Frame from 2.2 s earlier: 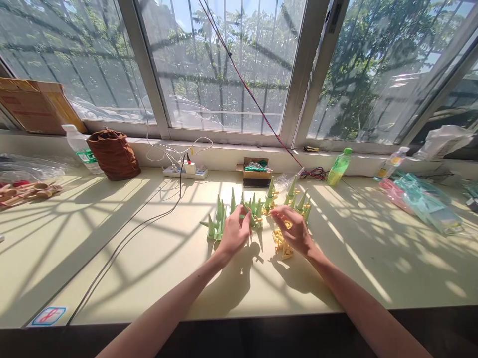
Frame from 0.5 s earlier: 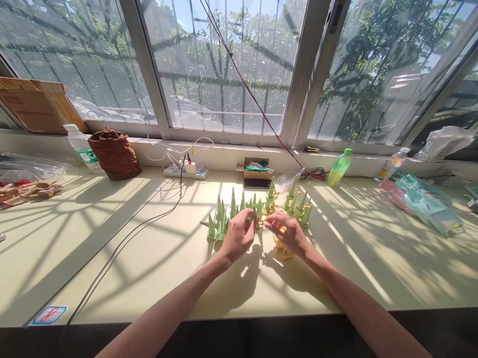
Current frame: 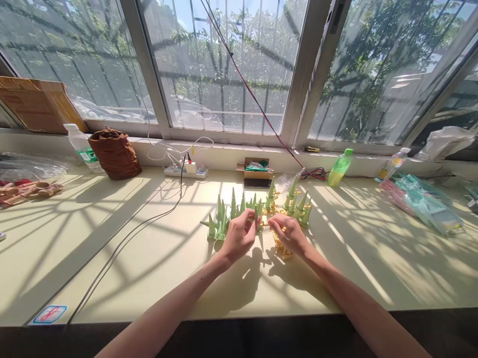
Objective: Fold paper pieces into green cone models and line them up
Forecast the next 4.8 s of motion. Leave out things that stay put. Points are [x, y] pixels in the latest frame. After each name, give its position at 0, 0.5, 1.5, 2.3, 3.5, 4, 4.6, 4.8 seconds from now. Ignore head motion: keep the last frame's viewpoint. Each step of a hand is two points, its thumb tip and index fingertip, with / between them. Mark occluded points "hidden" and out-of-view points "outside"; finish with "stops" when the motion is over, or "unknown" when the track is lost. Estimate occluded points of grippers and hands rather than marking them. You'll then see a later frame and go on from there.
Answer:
right hand: [269, 221]/[268, 229] [267, 225]/[266, 229] [266, 228]/[263, 224] [266, 226]/[266, 231] [266, 227]/[269, 235] [266, 227]/[270, 236] [265, 228]/[265, 233] [266, 227]/[272, 238]

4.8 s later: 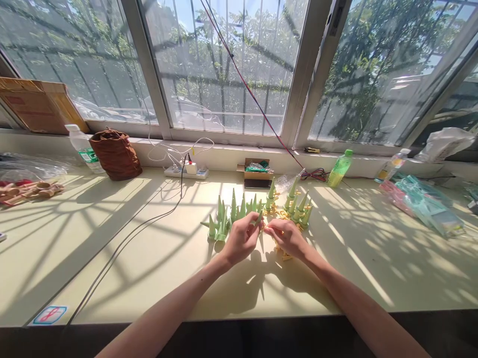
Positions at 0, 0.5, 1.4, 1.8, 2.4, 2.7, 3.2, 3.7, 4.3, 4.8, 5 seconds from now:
green paper cone: [260, 223] [260, 222] [258, 222] [257, 221] [259, 230] [259, 233] [259, 233] stops
right hand: [266, 228]/[273, 238] [265, 228]/[266, 232] [266, 229]/[271, 231] [266, 230]/[272, 231] [273, 225]/[272, 231] [272, 226]/[270, 232] [272, 225]/[269, 230] [271, 224]/[273, 233] [269, 224]/[268, 229] [270, 225]/[270, 232] [270, 224]/[272, 234]

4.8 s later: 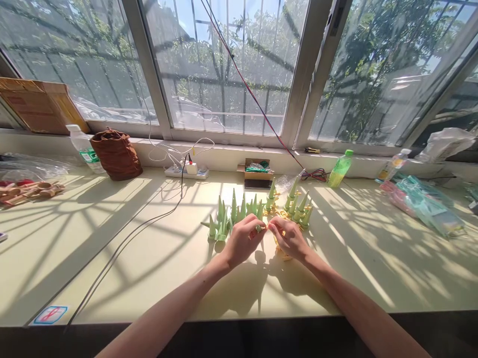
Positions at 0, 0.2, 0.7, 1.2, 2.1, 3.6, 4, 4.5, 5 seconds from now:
green paper cone: [259, 228] [261, 230] [258, 227] [263, 232] [262, 229] [270, 225] [277, 221] [298, 185] [297, 196]
left hand: [266, 229]/[265, 233] [266, 230]/[266, 233] [266, 231]/[266, 231] [266, 233]/[268, 236] [264, 223]/[263, 235] [268, 236]/[262, 249] [274, 250]/[267, 260] [277, 250]/[265, 262] [277, 252]/[266, 264]
right hand: [270, 225]/[270, 232] [270, 225]/[272, 235] [270, 225]/[270, 233] [271, 224]/[276, 236] [265, 235]/[263, 228] [271, 225]/[274, 228] [277, 217]/[280, 222] [300, 176]/[302, 181] [298, 189]/[300, 193]

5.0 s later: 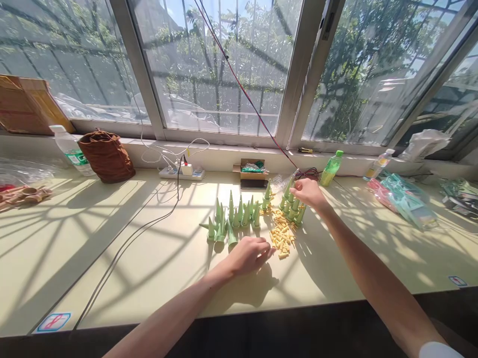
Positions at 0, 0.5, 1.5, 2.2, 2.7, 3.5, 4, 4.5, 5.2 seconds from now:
left hand: [274, 250]/[264, 261] [274, 251]/[265, 262] [272, 250]/[263, 261] [274, 252]/[266, 262] [274, 252]/[267, 261] [267, 241]/[263, 248] [260, 230]/[258, 223] [259, 229]/[260, 219] [259, 224]/[255, 217]
right hand: [292, 189]/[294, 193] [292, 190]/[294, 194] [309, 178]/[301, 190] [265, 216]/[271, 219] [266, 222]/[268, 226] [261, 215]/[263, 220] [263, 224]/[261, 223] [267, 220]/[262, 217] [275, 221]/[270, 220]

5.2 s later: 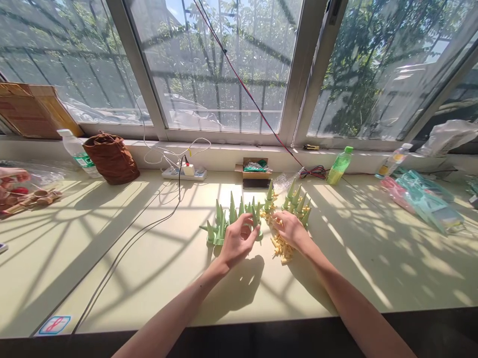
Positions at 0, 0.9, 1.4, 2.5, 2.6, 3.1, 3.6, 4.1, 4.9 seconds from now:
green paper cone: [252, 227] [251, 222] [254, 224] [253, 221] [252, 219] [252, 219] [254, 217] [259, 225] [255, 221]
small yellow paper piece: [275, 219] [264, 216] [264, 218] [263, 217] [263, 218] [263, 225] [265, 221] stops
right hand: [278, 224]/[273, 222] [270, 220]/[264, 219] [268, 222]/[263, 221] [267, 221]/[262, 220] [266, 222]/[261, 219] [264, 226]/[265, 233] [265, 221]/[267, 232] [268, 222]/[264, 224] [265, 219]/[268, 232]

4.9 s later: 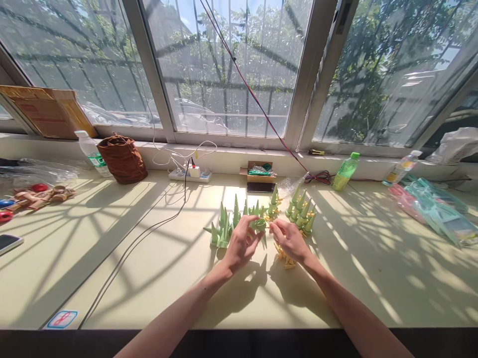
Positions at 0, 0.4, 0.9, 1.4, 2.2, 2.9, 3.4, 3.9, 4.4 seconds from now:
left hand: [263, 233]/[261, 222] [255, 222]/[258, 238] [263, 228]/[264, 237] [267, 236]/[266, 229] [264, 230]/[260, 236] [262, 229]/[259, 222] [259, 223]/[256, 224] [265, 232]/[258, 222] [260, 226]/[256, 220]

